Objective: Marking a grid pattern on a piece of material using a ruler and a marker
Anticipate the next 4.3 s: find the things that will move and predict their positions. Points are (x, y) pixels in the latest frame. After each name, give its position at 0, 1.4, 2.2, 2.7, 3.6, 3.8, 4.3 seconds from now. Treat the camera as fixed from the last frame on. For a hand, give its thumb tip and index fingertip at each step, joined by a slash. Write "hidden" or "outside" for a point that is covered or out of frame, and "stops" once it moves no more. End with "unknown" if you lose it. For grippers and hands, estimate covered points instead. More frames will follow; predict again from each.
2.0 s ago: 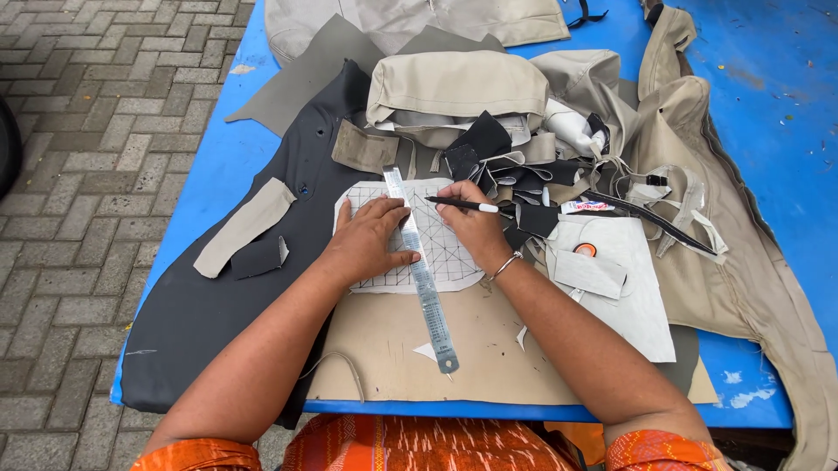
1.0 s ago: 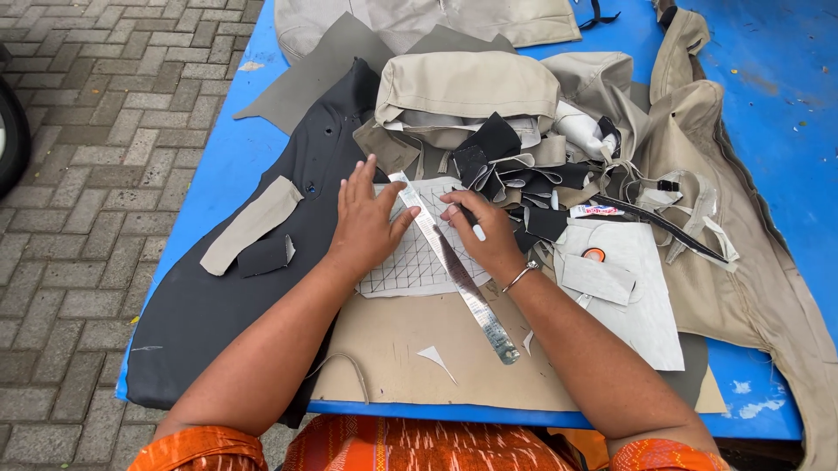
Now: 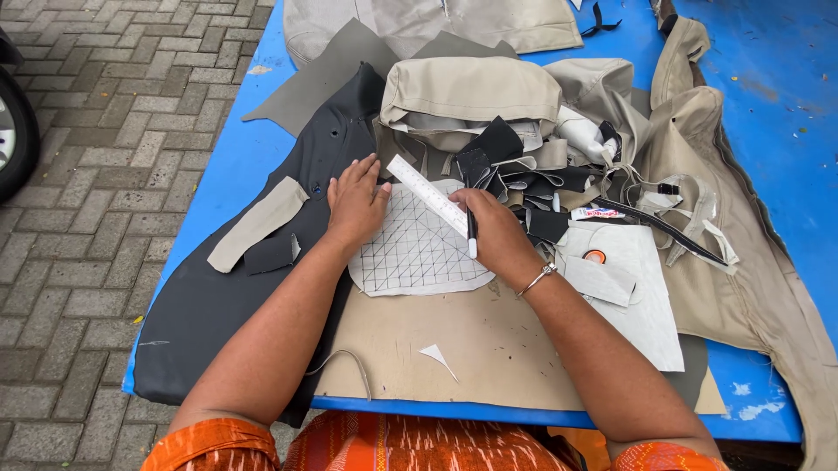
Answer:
steel ruler: (461, 222) (445, 240) (444, 239) (447, 243) (452, 249) (450, 245) (450, 242)
black marker with white cap: (471, 229) (475, 213) (466, 218) (462, 218) (493, 214) (488, 221) (480, 224)
left hand: (388, 184)/(380, 162) (436, 262)/(426, 227) (437, 262)/(426, 226) unknown
right hand: (464, 231)/(448, 196) (457, 215)/(453, 210) (449, 220)/(446, 213) (446, 221)/(444, 214) (472, 218)/(471, 213) (467, 226)/(464, 220) (462, 227)/(459, 220)

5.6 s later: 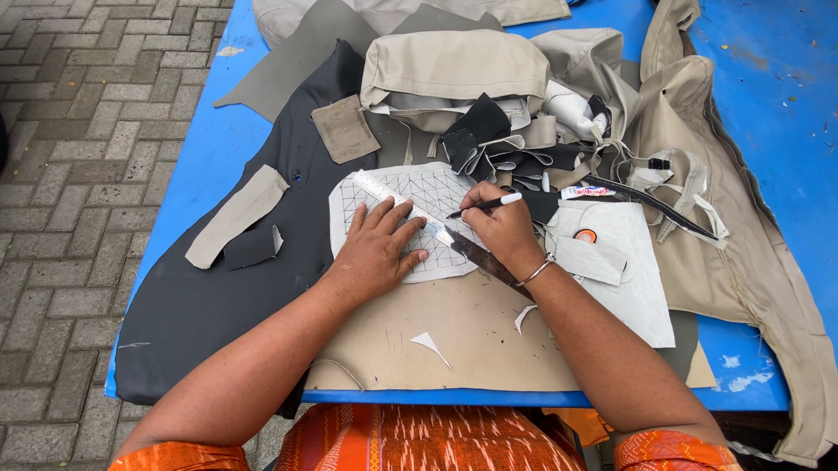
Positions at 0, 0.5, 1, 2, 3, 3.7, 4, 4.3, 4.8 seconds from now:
black marker with white cap: (484, 205) (483, 210) (478, 212) (480, 217) (517, 228) (499, 231) (497, 232) (507, 233) (522, 227)
left hand: (427, 252)/(424, 221) (427, 251)/(424, 220) (428, 251)/(424, 220) (428, 251)/(424, 220) (443, 270)/(445, 240) (445, 271)/(446, 239) (445, 270)/(445, 239) (444, 270)/(445, 239) (440, 273)/(439, 248)
right hand: (465, 210)/(463, 207) (465, 213)/(461, 209) (459, 217)/(456, 212) (463, 220)/(461, 217) (494, 229)/(492, 225) (480, 232)/(477, 226) (480, 234)/(477, 227) (487, 234)/(485, 230) (501, 228)/(498, 224)

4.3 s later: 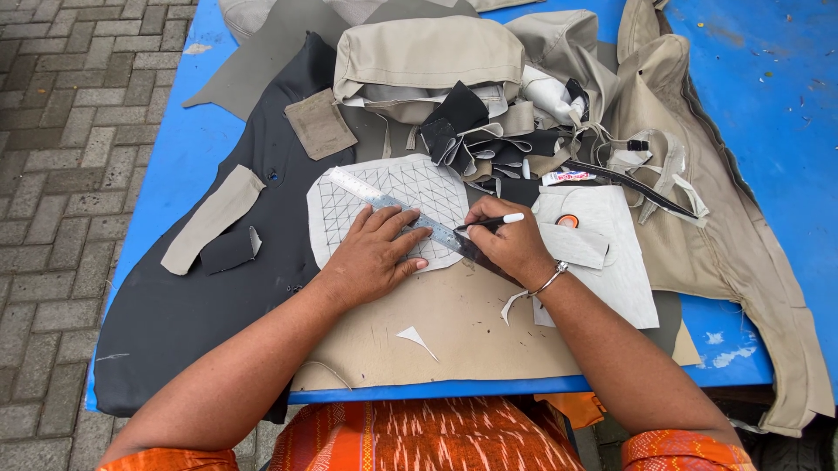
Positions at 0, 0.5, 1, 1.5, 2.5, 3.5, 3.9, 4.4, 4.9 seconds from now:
steel ruler: (423, 225) (424, 239) (421, 246) (422, 245) (429, 209) (407, 277) stops
black marker with white cap: (490, 222) (503, 216) (494, 222) (441, 252) (470, 220) (404, 214) (407, 217) (403, 219) (401, 220)
left hand: (427, 263)/(427, 232) (424, 266)/(422, 241) (422, 266)/(421, 246) (322, 204)/(315, 177) (321, 207)/(318, 173) (374, 248)/(343, 215) stops
right hand: (470, 225)/(468, 221) (482, 218)/(480, 214) (474, 221)/(471, 218) (439, 268)/(426, 238) (463, 220)/(440, 193) (388, 218)/(382, 213) (388, 221)/(385, 218) stops

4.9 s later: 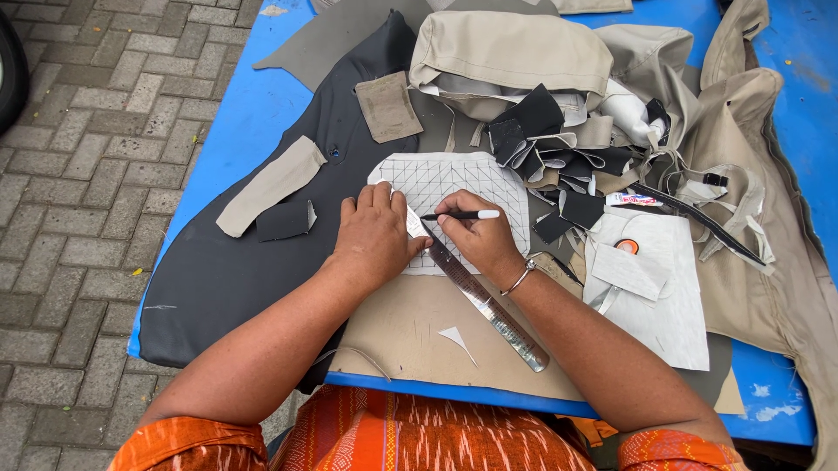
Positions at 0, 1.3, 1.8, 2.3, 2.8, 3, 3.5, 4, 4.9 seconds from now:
steel ruler: (456, 272) (465, 286) (471, 274) (479, 273) (481, 269) (482, 271) (466, 290) (456, 293) (489, 249)
black marker with white cap: (460, 216) (488, 207) (474, 213) (471, 212) (471, 213) (476, 218) (522, 201) (461, 265) (494, 224)
left hand: (426, 238)/(395, 200) (435, 245)/(418, 202) (444, 239)/(419, 200) (446, 239)/(419, 203) (449, 239)/(418, 211) (450, 239)/(417, 211) (435, 246)/(414, 208) (398, 190)/(393, 169) (379, 180)/(377, 169)
right hand: (442, 217)/(438, 212) (469, 201)/(461, 192) (454, 209)/(447, 202) (453, 209)/(446, 201) (453, 213)/(445, 204) (458, 217)/(450, 210) (499, 199)/(490, 191) (447, 288)/(443, 248) (489, 232)/(472, 200)

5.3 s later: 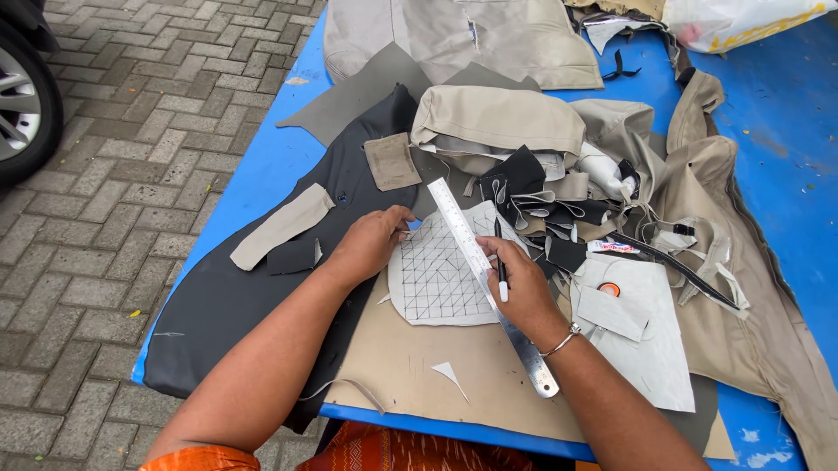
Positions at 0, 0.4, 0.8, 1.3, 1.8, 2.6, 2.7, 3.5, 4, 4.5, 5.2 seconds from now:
steel ruler: (488, 280) (476, 296) (476, 296) (476, 296) (476, 296) (467, 290) (455, 290) stops
black marker with white cap: (500, 260) (495, 235) (528, 212) (499, 246) (524, 242) (462, 253) (452, 243) (454, 227) stops
white material with grid pattern: (456, 264) (449, 262) (448, 261) (447, 263) (470, 271) stops
pile of black and grey fabric scraps: (546, 207) (546, 207) (571, 194) (562, 204) stops
left hand: (402, 235)/(410, 218) (390, 226)/(401, 212) (390, 224)/(399, 219) (394, 225)/(407, 214) (408, 234)/(418, 218) (415, 228)/(410, 205) (412, 231)/(409, 210) (414, 249)/(408, 229) stops
right hand: (494, 270)/(480, 239) (492, 240)/(479, 215) (529, 215)/(523, 196) (497, 247)/(488, 227) (527, 253)/(517, 221) (462, 262)/(444, 232) (446, 249)/(434, 228) (438, 230)/(433, 222) stops

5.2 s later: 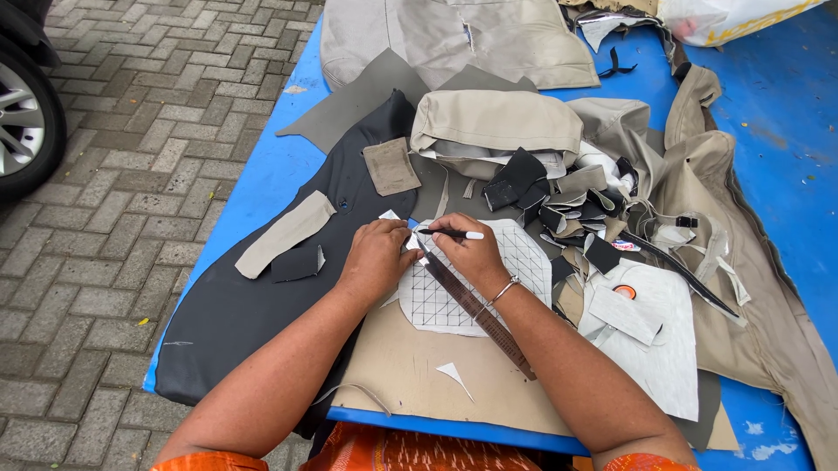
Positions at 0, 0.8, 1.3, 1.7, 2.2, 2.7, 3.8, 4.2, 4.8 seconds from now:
steel ruler: (454, 289) (453, 288) (455, 288) (464, 295) (466, 296) (465, 304) (448, 316) (447, 316) (477, 254)
black marker with white cap: (449, 233) (447, 236) (467, 231) (508, 224) (526, 241) (520, 256) (539, 261) (536, 260) (555, 239)
white material with grid pattern: (474, 279) (474, 279) (474, 279) (474, 279) (477, 279) (475, 280) (468, 287) (459, 295) (460, 295)
left hand: (418, 251)/(411, 232) (418, 252)/(412, 232) (418, 251)/(411, 231) (427, 260)/(421, 237) (449, 276)/(446, 244) (475, 327)/(473, 279) (481, 318)/(482, 269) (437, 317)/(450, 298) (460, 254)/(465, 253)
right hand: (434, 235)/(432, 227) (431, 237)/(428, 231) (449, 232)/(445, 228) (491, 223)/(487, 213) (516, 237)/(510, 218) (506, 262)/(502, 229) (526, 265)/(519, 241) (526, 263)/(520, 238) (538, 221)/(530, 205)

